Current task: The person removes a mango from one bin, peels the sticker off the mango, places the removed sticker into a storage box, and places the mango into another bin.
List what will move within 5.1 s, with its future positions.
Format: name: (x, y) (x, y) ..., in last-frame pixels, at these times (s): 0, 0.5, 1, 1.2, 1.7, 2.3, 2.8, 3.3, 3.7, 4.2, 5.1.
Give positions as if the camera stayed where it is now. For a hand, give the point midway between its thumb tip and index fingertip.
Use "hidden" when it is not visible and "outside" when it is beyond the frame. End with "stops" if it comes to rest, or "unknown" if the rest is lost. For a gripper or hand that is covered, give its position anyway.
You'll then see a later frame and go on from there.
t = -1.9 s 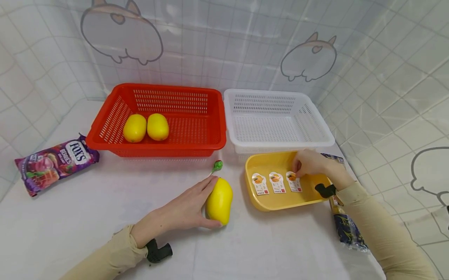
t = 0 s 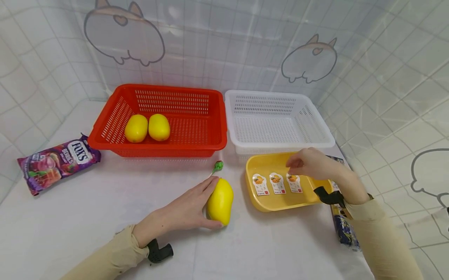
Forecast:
right hand: (283, 172) (265, 171) (245, 176) (238, 178) (223, 185) (212, 194) (210, 194) (210, 195) (208, 195) (207, 196) (204, 198)

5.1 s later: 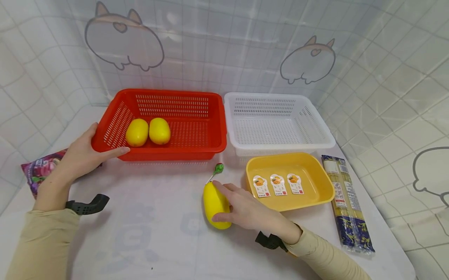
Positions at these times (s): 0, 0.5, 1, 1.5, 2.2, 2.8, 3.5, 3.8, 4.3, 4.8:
yellow mango: (217, 205) (216, 205) (217, 203) (215, 195) (212, 174) (206, 155) (200, 130) (197, 123) (192, 115) hidden
right hand: (205, 200) (205, 201) (206, 198) (204, 188) (202, 167) (197, 148) (190, 122) (187, 115) (180, 106) unknown

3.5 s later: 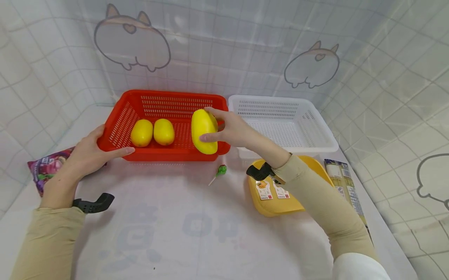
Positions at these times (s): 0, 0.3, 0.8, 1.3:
yellow mango: (204, 131) (202, 124) (197, 117) hidden
right hand: (194, 123) (191, 116) (186, 108) unknown

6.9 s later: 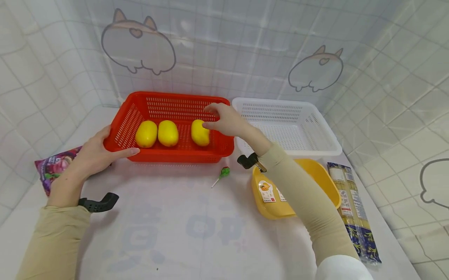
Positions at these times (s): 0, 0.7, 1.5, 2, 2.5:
right hand: (197, 117) (218, 138) (241, 154) (248, 154) unknown

